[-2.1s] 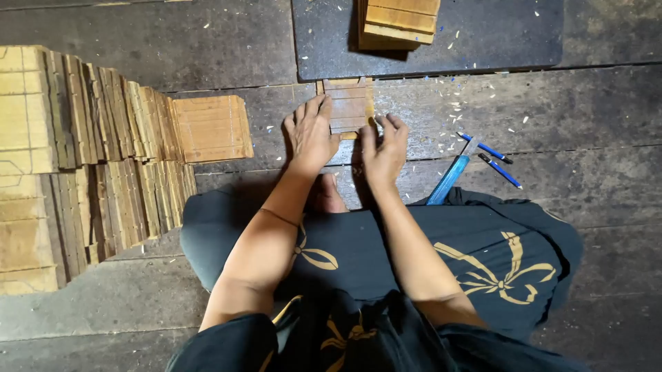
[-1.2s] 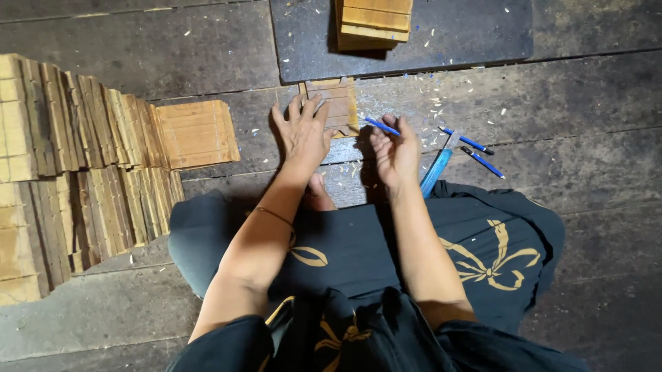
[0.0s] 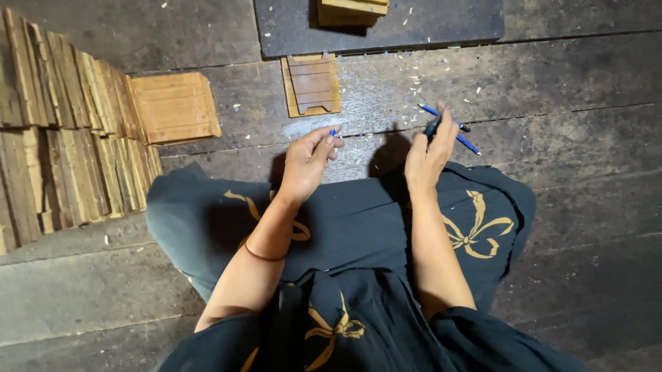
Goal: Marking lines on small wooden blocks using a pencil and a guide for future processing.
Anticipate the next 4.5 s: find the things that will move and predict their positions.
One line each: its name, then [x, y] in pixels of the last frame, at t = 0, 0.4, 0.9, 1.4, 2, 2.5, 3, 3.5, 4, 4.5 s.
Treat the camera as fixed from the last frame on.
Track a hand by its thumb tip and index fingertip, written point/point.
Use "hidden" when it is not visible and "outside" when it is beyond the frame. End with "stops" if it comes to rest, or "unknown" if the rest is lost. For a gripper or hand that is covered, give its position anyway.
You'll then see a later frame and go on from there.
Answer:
blue pencil: [333, 134] [334, 128] hidden hidden [336, 134] [331, 147] [327, 160] [329, 150] [328, 156] [326, 162]
blue utility knife: [431, 128] [361, 138] [351, 147] [358, 148] [360, 143] [354, 143] [362, 146] [398, 128] [355, 142] [362, 146]
left hand: [329, 137]/[339, 128] [330, 132]/[336, 126] [331, 136]/[338, 131] [334, 142]/[342, 146] [333, 134]/[339, 126] [339, 142]/[344, 132] [342, 142]/[345, 136] [340, 135]/[342, 127] [342, 143]/[342, 134] [344, 144]/[344, 135]
right hand: [419, 137]/[441, 104] [355, 137]/[349, 116] [341, 139]/[338, 114] [345, 144]/[342, 124] [350, 140]/[349, 116] [341, 136]/[339, 116] [347, 142]/[343, 125] [389, 123]/[384, 107] [343, 136]/[341, 118] [348, 141]/[344, 124]

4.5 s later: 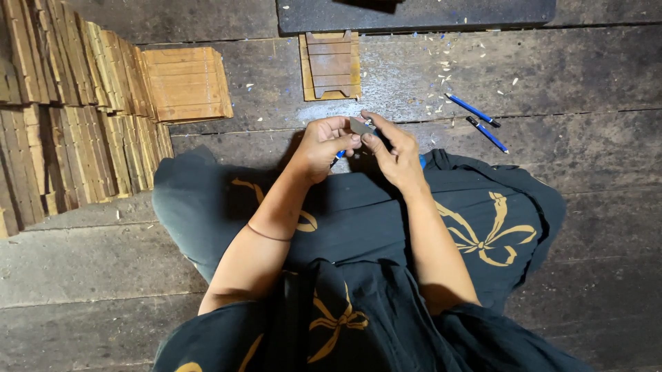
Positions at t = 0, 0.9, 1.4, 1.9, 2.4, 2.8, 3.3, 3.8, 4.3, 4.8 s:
blue pencil: [340, 154] [341, 151] [340, 154] [343, 137] [341, 146] [342, 147] [348, 138] [342, 150] [346, 141] [345, 136]
blue utility knife: [381, 141] [376, 137] [382, 140] [431, 114] [377, 132] [382, 133] [398, 124] [376, 132] [415, 117] [417, 124]
left hand: [361, 136]/[362, 126] [361, 135]/[359, 122] [362, 137]/[361, 123] [353, 129]/[353, 112] [357, 129]/[357, 117] [359, 131]/[360, 120] [360, 132]/[357, 116] [363, 135]/[361, 119] [356, 133]/[354, 106] [354, 123]/[353, 107]
right hand: [365, 135]/[363, 116] [360, 130]/[358, 108] [366, 136]/[363, 114] [421, 112]/[424, 93] [364, 126]/[362, 100] [366, 128]/[362, 111] [382, 119]/[384, 95] [363, 129]/[359, 109] [411, 113]/[415, 99] [398, 124]/[417, 103]

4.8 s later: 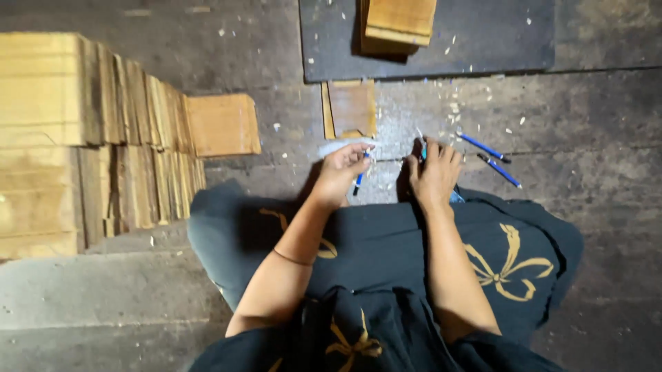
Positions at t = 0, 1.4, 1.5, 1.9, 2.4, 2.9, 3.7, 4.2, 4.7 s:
blue pencil: [361, 172] [379, 94] [379, 94] [380, 104] [382, 99] [378, 154] hidden hidden hidden
left hand: [370, 160]/[369, 146] [348, 133]/[346, 109] [349, 133]/[346, 110] [344, 130]/[345, 110] [343, 131]/[345, 110] [344, 130]/[346, 108] [332, 88]/[348, 33] [331, 88]/[347, 32] [337, 93]/[351, 31]
right hand: [411, 161]/[428, 142] [378, 94]/[382, 89] [373, 92]/[375, 86] [374, 106]/[376, 104] [378, 98]/[379, 94] [373, 156]/[370, 156] [325, 121]/[322, 109] [324, 116]/[320, 107] [329, 171]/[334, 162]

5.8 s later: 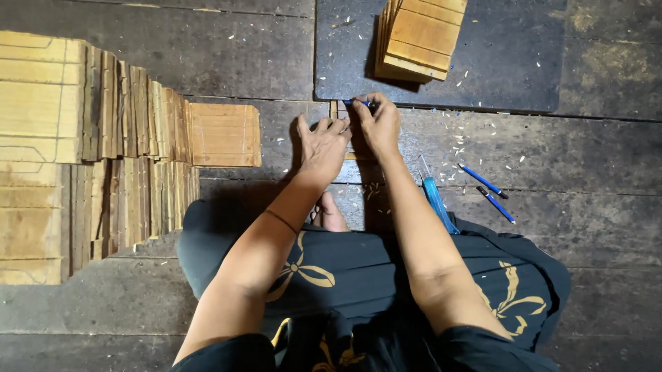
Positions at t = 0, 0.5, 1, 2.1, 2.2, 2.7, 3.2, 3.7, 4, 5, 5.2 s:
blue pencil: [365, 103] [367, 94] [393, 136] [353, 164] [349, 166] [354, 161] [370, 170] [349, 167] [356, 164] hidden hidden
dark brown notched template: [354, 129] [358, 130] [359, 129] [359, 129] [358, 131] [358, 130] [358, 131] [358, 131] [358, 131] [379, 137] [412, 150]
left hand: [343, 147]/[349, 135] [341, 145]/[351, 136] [344, 140]/[350, 135] [344, 137]/[352, 134] [342, 139]/[351, 136] [347, 136]/[352, 134] [348, 136]/[351, 135] [347, 137]/[351, 135] [347, 138]/[350, 136] [336, 138]/[342, 118] [370, 146]/[352, 113]
right hand: [355, 105]/[358, 102] [366, 99]/[367, 97] [387, 133]/[387, 130] [335, 184]/[333, 183] [352, 177]/[349, 174] [355, 170]/[351, 169] [374, 178]/[373, 176] [354, 174]/[350, 172] [359, 175]/[354, 173] [360, 158]/[391, 136] [392, 168]/[423, 153]

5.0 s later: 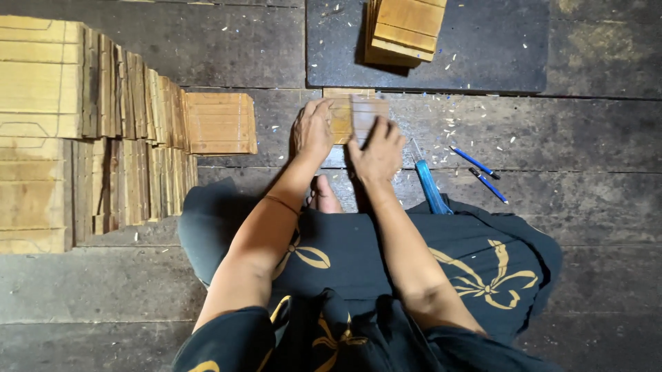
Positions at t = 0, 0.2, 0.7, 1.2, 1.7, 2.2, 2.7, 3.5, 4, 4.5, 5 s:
dark brown notched template: [369, 119] [402, 131] stops
grooved light wooden block: [342, 116] [350, 115] [310, 115] [221, 123] [222, 122] [216, 121] stops
grooved light wooden block: [409, 25] [409, 25] [409, 25] [409, 25] [409, 25] [409, 25] [419, 11] [387, 50] [336, 125] [339, 121] [339, 116]
left hand: [328, 122]/[333, 102] [361, 129]/[342, 96] [334, 138]/[302, 85] [254, 137]/[214, 99] [251, 135]/[214, 106] [278, 107]/[242, 66] [439, 43]/outside [365, 63]/[350, 24] [324, 132]/[311, 107] [340, 159]/[326, 108] [340, 150]/[331, 109]
right hand: [352, 141]/[380, 117] [383, 149]/[412, 133] [384, 147]/[409, 134] stops

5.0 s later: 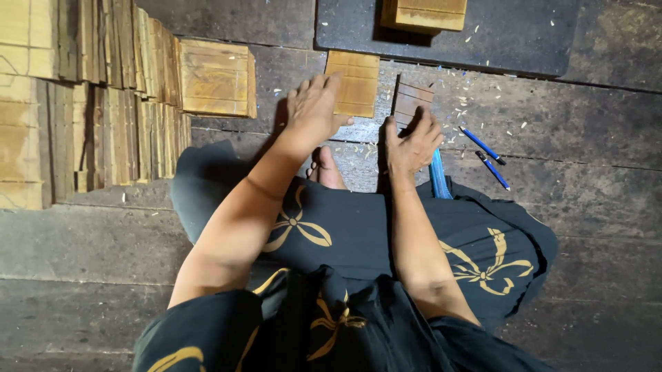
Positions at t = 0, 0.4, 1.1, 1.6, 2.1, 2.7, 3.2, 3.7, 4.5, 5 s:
blue pencil: hidden hidden hidden hidden hidden [392, 83] [386, 78] [392, 94] [376, 140] hidden
dark brown notched template: [413, 103] [351, 86] [350, 85] [353, 85] stops
left hand: [348, 122]/[341, 76] [322, 111]/[322, 94] [336, 118]/[333, 80] [340, 115]/[337, 79] [353, 112]/[347, 74] [350, 109]/[351, 82] [349, 109]/[352, 82] [349, 109]/[350, 83] [347, 98]/[349, 84] [340, 68]/outside
right hand: [390, 120]/[424, 108] [333, 110]/[366, 92] [356, 118]/[370, 109] [357, 113]/[371, 104] [436, 112]/[413, 104] [393, 82]/[396, 78] [382, 80]/[382, 77] [387, 94]/[388, 91] [374, 142]/[372, 133] [333, 104]/[331, 89]

